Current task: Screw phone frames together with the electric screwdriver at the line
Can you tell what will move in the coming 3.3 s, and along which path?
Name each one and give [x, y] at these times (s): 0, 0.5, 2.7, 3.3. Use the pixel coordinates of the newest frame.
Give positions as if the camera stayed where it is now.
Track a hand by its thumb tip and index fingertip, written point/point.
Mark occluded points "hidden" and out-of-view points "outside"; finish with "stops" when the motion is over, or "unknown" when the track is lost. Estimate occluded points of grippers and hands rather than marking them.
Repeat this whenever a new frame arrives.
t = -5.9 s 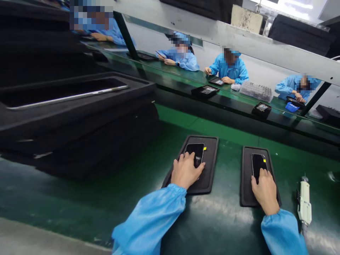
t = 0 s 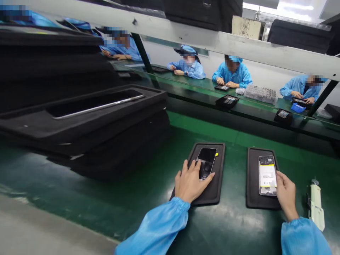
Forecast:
smartphone with yellow tab: [205, 164] [205, 166] [202, 162] [240, 165]
smartphone with yellow tab: [267, 175] [267, 176] [246, 175] hidden
black foam tray: [203, 174] [203, 174] [200, 172] [239, 173]
black foam tray: [264, 178] [264, 178] [244, 179] [244, 184]
left hand: [211, 172]/[199, 160] [211, 174]/[198, 163] [181, 171]/[180, 166] [221, 173]/[219, 164]
right hand: [279, 176]/[276, 173] [274, 177]/[272, 174] [257, 181]/[257, 185] [251, 185]/[254, 183]

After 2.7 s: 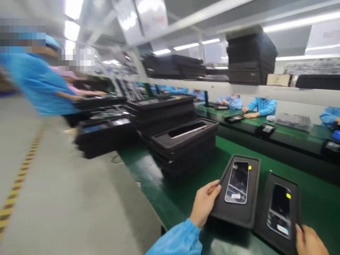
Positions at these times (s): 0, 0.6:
smartphone with yellow tab: [238, 182] [273, 195]
black foam tray: [237, 191] [273, 203]
left hand: [224, 185]/[222, 182] [254, 198]/[252, 188]
right hand: [294, 222]/[294, 228] [286, 222]/[290, 223]

